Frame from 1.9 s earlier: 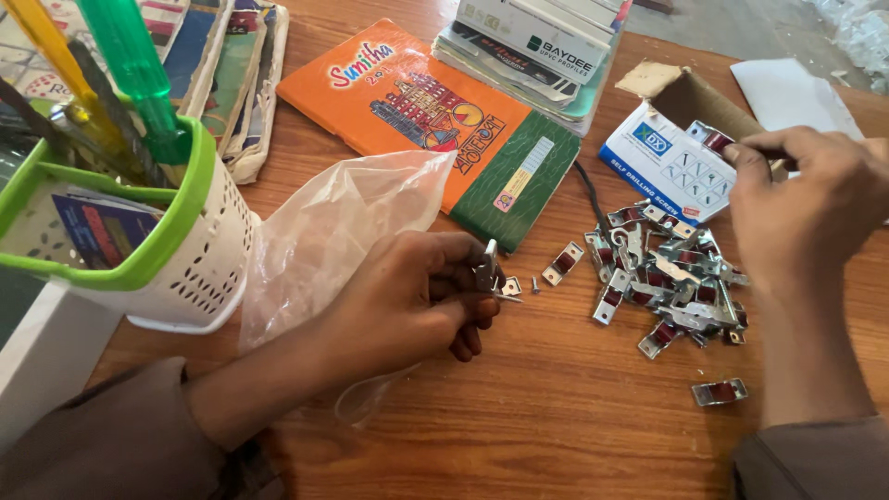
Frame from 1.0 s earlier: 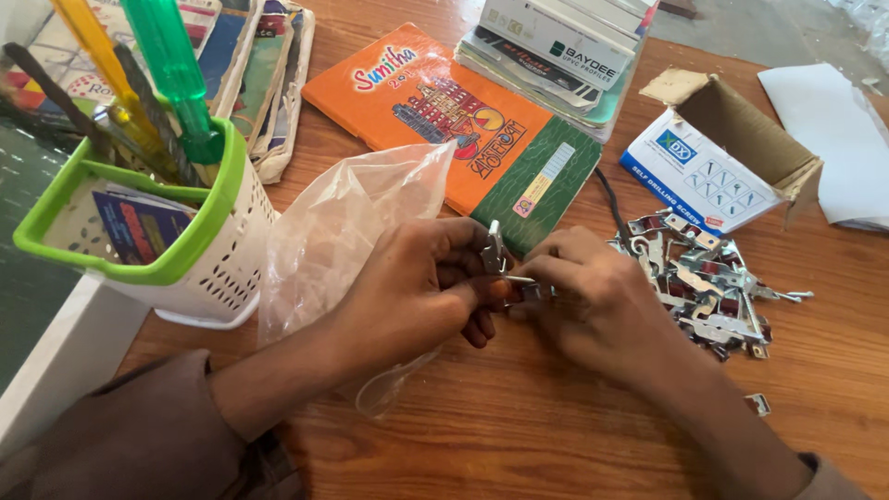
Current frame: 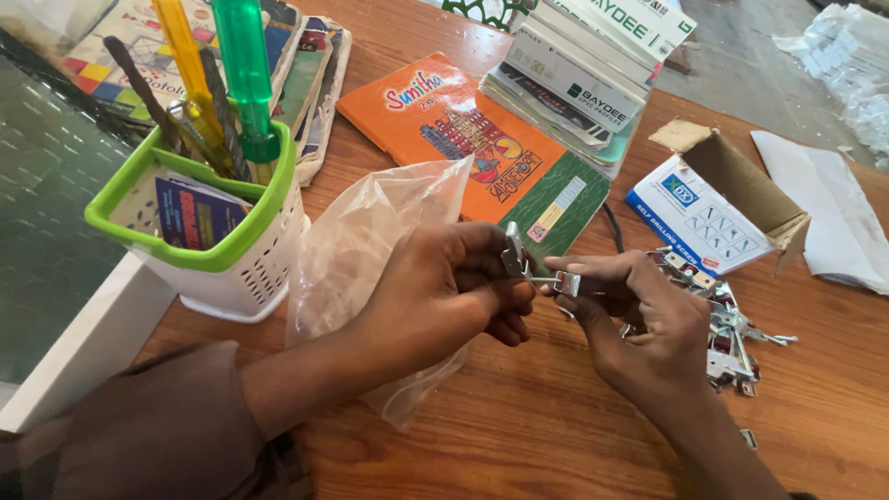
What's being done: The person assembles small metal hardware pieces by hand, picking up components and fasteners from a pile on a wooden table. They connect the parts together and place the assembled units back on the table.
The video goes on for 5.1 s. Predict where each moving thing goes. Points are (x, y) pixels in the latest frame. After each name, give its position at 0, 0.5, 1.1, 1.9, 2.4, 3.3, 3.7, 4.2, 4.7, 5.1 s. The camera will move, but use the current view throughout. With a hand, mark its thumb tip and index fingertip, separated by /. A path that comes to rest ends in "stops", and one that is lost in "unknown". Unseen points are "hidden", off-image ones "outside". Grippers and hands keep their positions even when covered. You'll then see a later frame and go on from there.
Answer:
metal roller bracket with protruding screw: (515, 250) (520, 260) (536, 278) (526, 256) (526, 258) (526, 259) (540, 281) (540, 319) (521, 256) (525, 268)
metal bracket with red roller: (567, 283) (556, 287) (545, 313) (625, 257) (591, 279) (588, 287) (572, 286) (561, 302) (711, 254) (764, 193)
left hand: (521, 291)/(531, 280) (519, 298)/(533, 282) (512, 301)/(528, 284) (514, 293)/(527, 278) (517, 292)/(526, 280) (517, 295)/(526, 283) (516, 307)/(528, 286) (514, 333)/(545, 302) (503, 285)/(519, 272) (511, 298)/(522, 286)
right hand: (567, 292)/(575, 269) (561, 297)/(565, 272) (551, 323)/(544, 311) (627, 268)/(634, 243) (590, 291)/(595, 266) (586, 299)/(590, 272) (577, 303)/(576, 281) (576, 301)/(552, 288) (699, 256)/(736, 244) (758, 210)/(782, 198)

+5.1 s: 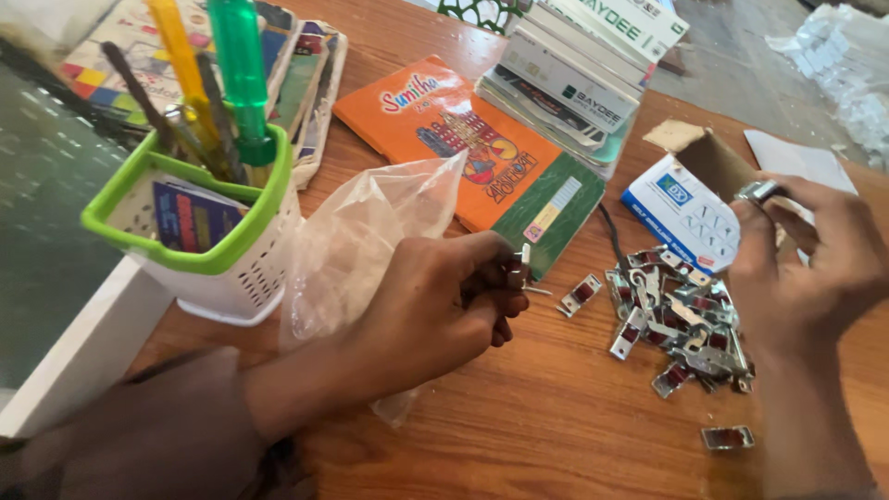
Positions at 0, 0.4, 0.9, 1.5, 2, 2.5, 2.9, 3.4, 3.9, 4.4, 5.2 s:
metal roller bracket with protruding screw: (521, 268) (516, 263) (504, 227) (520, 266) (525, 268) stops
metal bracket with red roller: hidden hidden hidden hidden (606, 270) (578, 284) (580, 283) (578, 283) (574, 288) (570, 287) (565, 296)
left hand: (508, 298)/(519, 286) (502, 296)/(514, 284) (508, 266)/(515, 242) (512, 298)/(518, 287) (512, 299)/(520, 287) (508, 302)/(524, 286) (506, 301)/(522, 290) (508, 303)/(519, 290) (527, 305)/(511, 297) (527, 307)/(513, 301) (524, 312)/(516, 305)
right hand: (751, 208)/(775, 196) (750, 212)/(803, 181) (502, 291)/(521, 228) (538, 308)/(545, 281) (623, 288)/(611, 266) (587, 309)/(587, 273) (591, 307)/(593, 270) (584, 305)/(586, 271) (584, 312)/(584, 281) (578, 312)/(580, 283) (572, 322)/(571, 289)

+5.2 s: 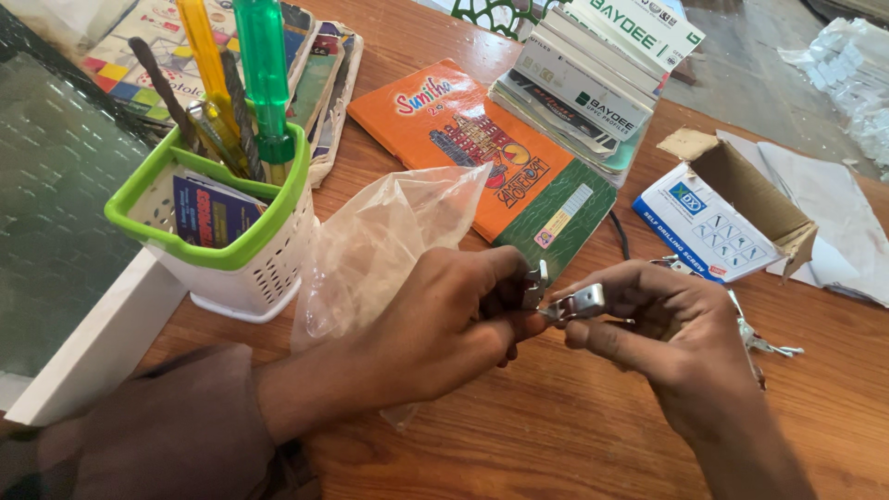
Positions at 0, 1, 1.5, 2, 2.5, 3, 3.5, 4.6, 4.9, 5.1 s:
metal roller bracket with protruding screw: (538, 282) (552, 280) (537, 260) (519, 268) (517, 272) (519, 276) (523, 299) (519, 299) (520, 312) (522, 314)
metal bracket with red roller: (576, 304) (605, 291) (649, 287) (595, 302) (571, 314) (567, 314) (551, 326) (715, 241) (803, 214) hidden
left hand: (535, 320)/(527, 312) (527, 313)/(535, 295) (547, 305)/(527, 306) (539, 311)/(528, 301) (539, 312)/(535, 301) (540, 314)/(532, 307) (542, 331)/(534, 319) (533, 335)/(519, 324) (531, 345)/(520, 331) (534, 347)/(525, 334)
right hand: (582, 330)/(582, 297) (610, 308)/(617, 284) (643, 297)/(654, 278) (603, 327)/(612, 295) (573, 342)/(579, 305) (563, 337)/(571, 304) (546, 344)/(560, 310) (704, 252)/(732, 250) (798, 240)/(810, 226) (779, 223)/(785, 211)

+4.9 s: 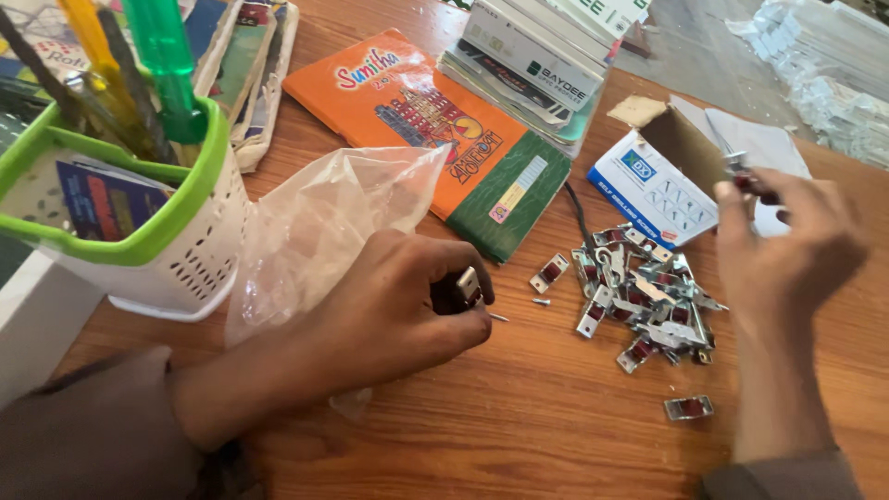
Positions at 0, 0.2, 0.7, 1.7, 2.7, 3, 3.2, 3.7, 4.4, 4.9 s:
metal roller bracket with protruding screw: (469, 287) (472, 290) (472, 289) (455, 248) (462, 260) (458, 264) (458, 262) (462, 262) (463, 262) (466, 271)
metal bracket with red roller: (550, 274) (550, 274) (550, 274) (528, 284) (516, 282) (766, 206) (706, 200) (540, 272) (524, 306) (495, 329)
left hand: (482, 320)/(471, 307) (485, 323)/(476, 310) (482, 323)/(471, 309) (479, 274)/(483, 274) (492, 286)/(491, 282) (478, 289)/(485, 283) (485, 289)/(486, 287) (485, 289)/(490, 284) (483, 290)/(487, 284) (478, 297)/(486, 292)
right hand: (738, 201)/(750, 187) (721, 186)/(726, 173) (564, 305)/(554, 263) (537, 287)/(535, 257) (527, 292)/(525, 267) (734, 219)/(720, 212) (696, 215)/(705, 210) (541, 291)/(539, 263) (522, 312)/(527, 278) (502, 313)/(498, 292)

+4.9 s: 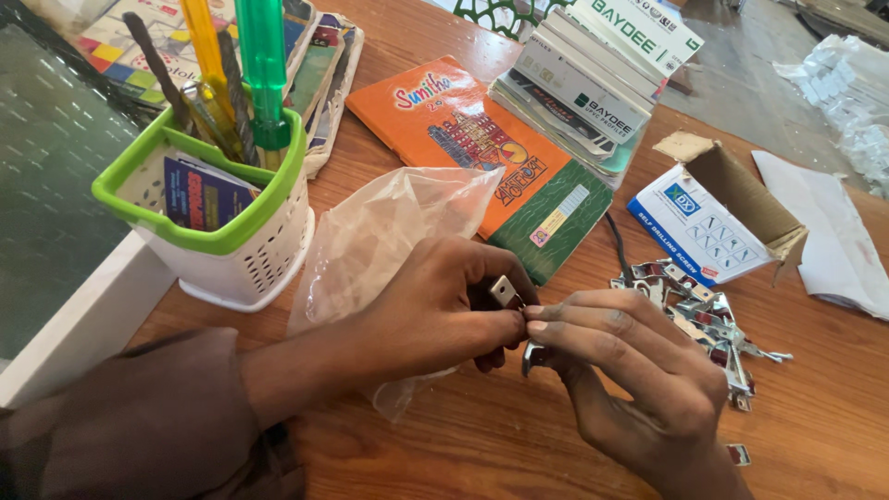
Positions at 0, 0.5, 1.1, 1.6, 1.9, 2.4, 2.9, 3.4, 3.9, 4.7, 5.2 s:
metal roller bracket with protruding screw: (507, 294) (527, 286) (509, 285) (511, 289) (512, 289) (511, 286) (512, 297) (513, 292) (512, 295) (514, 291) (509, 287)
metal bracket with red roller: (535, 356) (587, 319) (558, 337) (541, 351) (616, 306) (706, 270) hidden hidden hidden (689, 336) (647, 353)
metal bracket with red roller: (630, 346) (630, 346) (630, 346) (630, 346) (630, 346) (630, 346) (630, 346) (637, 342) (620, 318) (603, 305) (570, 319)
left hand: (518, 322)/(524, 317) (545, 325)/(540, 324) (534, 321)/(523, 319) (535, 324)/(520, 326) (527, 324)/(512, 329) (527, 319)/(518, 325) (527, 330)/(518, 336) (527, 328)/(513, 331) (531, 329)/(511, 331) (529, 323)/(512, 330) (528, 315)/(527, 313)
right hand: (542, 340)/(542, 318) (578, 323)/(599, 296) (573, 315)/(571, 305) (541, 336)/(551, 312) (612, 302)/(625, 284) (721, 271)/(696, 246) (652, 335)/(661, 330) (621, 358)/(628, 333) (629, 343)/(624, 294) (616, 331)/(606, 299) (565, 343)/(565, 309)

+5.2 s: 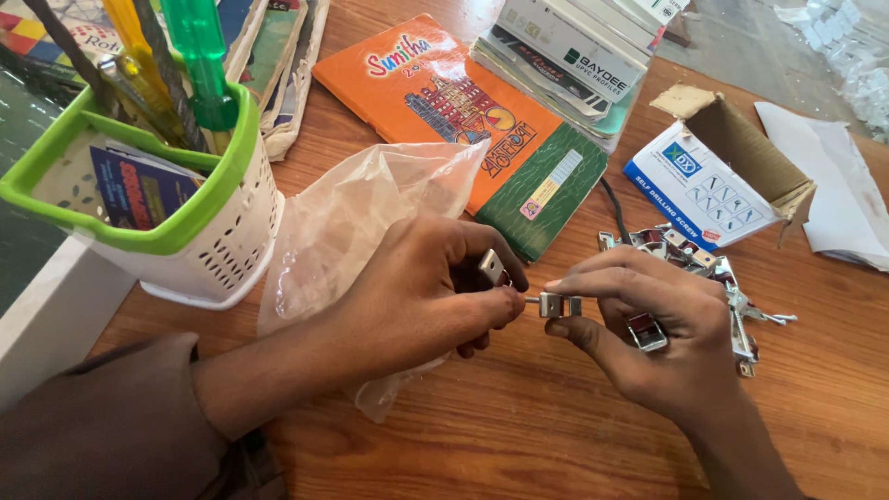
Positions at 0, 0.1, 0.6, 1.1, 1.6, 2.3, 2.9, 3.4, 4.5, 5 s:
metal bracket with red roller: (645, 332) (644, 332) (639, 338) (643, 336) (634, 341) (596, 355) (583, 365) hidden (663, 308) (634, 305)
metal bracket with red roller: (558, 304) (558, 304) (552, 307) (553, 309) (545, 314) (534, 319) (537, 327) (793, 264) (586, 285) (561, 292)
left hand: (516, 298)/(515, 296) (513, 300)/(517, 295) (513, 300)/(520, 301) (510, 302)/(520, 301) (512, 305)/(518, 307) (513, 306)/(521, 309) (520, 312)/(523, 311) (514, 280)/(517, 283) (514, 288)/(515, 278) (514, 289)/(519, 279)
right hand: (557, 324)/(556, 289) (555, 327)/(555, 288) (556, 321)/(552, 289) (555, 320)/(556, 286) (553, 323)/(548, 290) (533, 332)/(533, 292) (532, 330)/(528, 301) (732, 262)/(730, 249) (595, 270)/(594, 261) (579, 274)/(574, 285)

